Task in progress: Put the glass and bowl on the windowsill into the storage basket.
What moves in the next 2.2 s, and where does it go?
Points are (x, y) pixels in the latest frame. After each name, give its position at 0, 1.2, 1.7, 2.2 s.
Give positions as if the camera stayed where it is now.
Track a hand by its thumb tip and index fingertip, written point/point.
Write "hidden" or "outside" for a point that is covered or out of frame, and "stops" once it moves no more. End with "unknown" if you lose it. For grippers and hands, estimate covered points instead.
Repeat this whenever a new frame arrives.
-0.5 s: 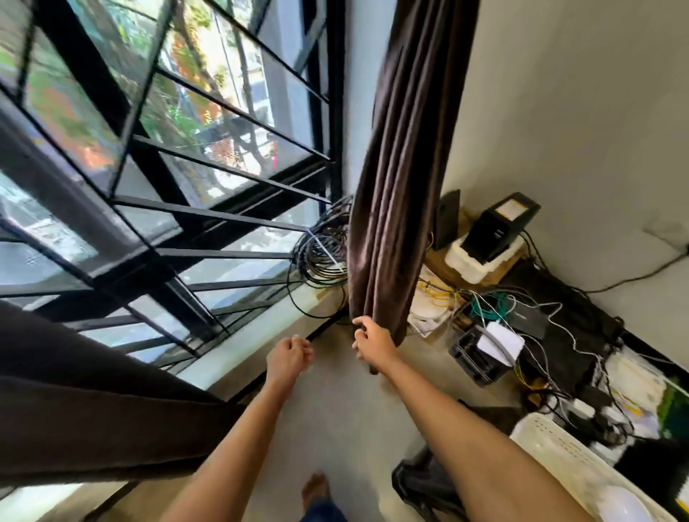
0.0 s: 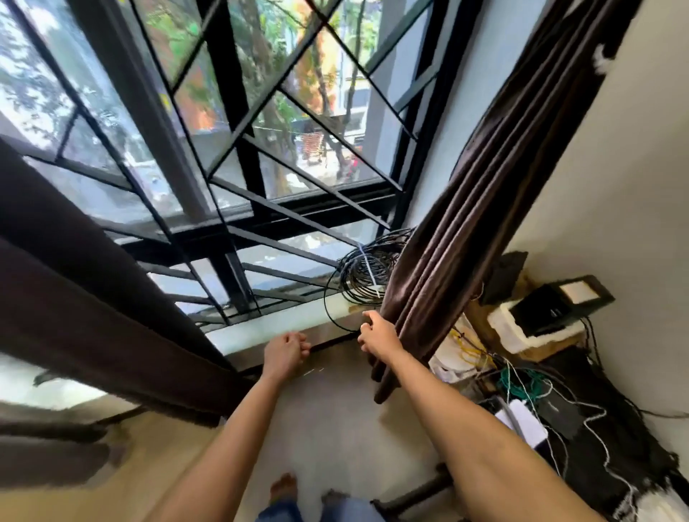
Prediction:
dark brown pleated curtain: (91, 296) (83, 207) (154, 183) (231, 186)
left hand: (293, 334)/(306, 340) outside/(17, 480) outside/(11, 453) (61, 445)/(85, 444)
right hand: (365, 326)/(361, 317) (77, 434)/(66, 407) (115, 378)/(133, 340) (194, 383)/(219, 333)

